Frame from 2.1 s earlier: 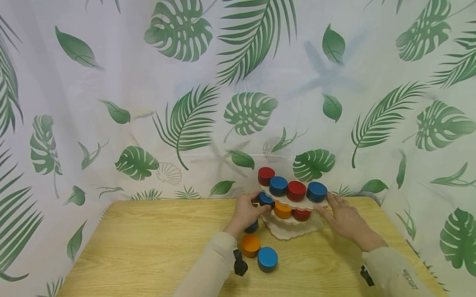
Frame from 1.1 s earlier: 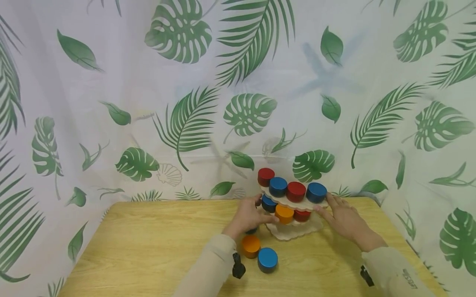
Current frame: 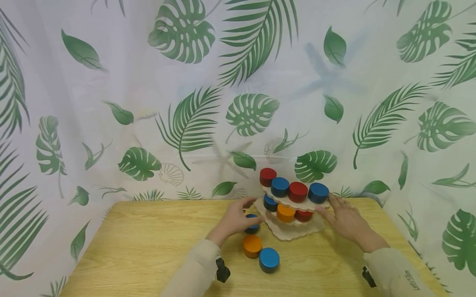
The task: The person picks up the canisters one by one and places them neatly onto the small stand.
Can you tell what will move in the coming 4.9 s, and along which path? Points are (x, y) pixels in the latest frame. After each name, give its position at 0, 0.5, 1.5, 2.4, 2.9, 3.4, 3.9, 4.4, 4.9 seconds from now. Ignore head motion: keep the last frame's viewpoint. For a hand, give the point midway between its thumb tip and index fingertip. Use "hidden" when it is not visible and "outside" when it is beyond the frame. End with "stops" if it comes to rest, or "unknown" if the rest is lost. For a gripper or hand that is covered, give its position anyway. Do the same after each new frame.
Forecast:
blue round canister: (251, 224) (251, 224) (251, 223) (257, 220) (269, 224) (280, 232) (283, 233) stops
left hand: (266, 203) (259, 211) (257, 215) (265, 213) (276, 218) (287, 225) (290, 227) stops

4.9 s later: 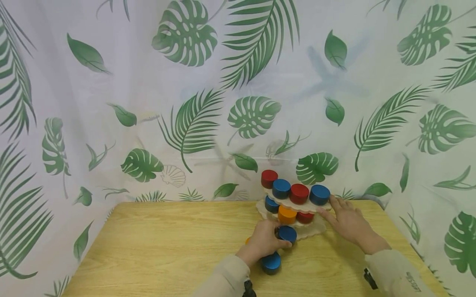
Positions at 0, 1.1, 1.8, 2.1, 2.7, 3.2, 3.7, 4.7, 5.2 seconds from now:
blue round canister: (286, 236) (293, 232) stops
orange round canister: (251, 245) (251, 245) (251, 245) (251, 245) (251, 245) (254, 248) (254, 248) (261, 238) (271, 232)
left hand: (292, 230) (289, 232) (290, 231) (287, 224) (268, 228) (264, 234) (261, 237) (267, 230) (277, 225)

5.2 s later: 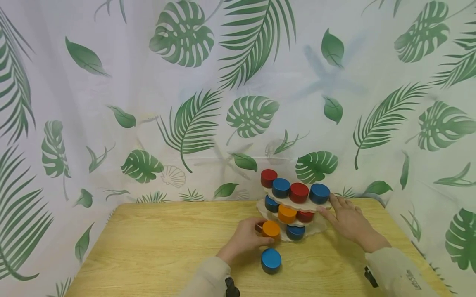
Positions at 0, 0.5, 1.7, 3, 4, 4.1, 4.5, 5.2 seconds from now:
orange round canister: (271, 231) (275, 229) (280, 227) stops
left hand: (277, 224) (280, 223) (283, 219) (275, 229) (276, 248) (276, 248) (277, 251) (273, 243)

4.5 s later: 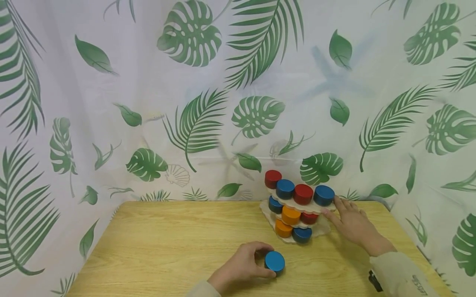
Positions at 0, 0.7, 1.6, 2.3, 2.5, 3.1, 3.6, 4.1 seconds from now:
blue round canister: (274, 263) (271, 254) (265, 228) (266, 221) (266, 220) (267, 219) (268, 217) hidden
left hand: (280, 253) (277, 244) (271, 220) (272, 214) (272, 213) stops

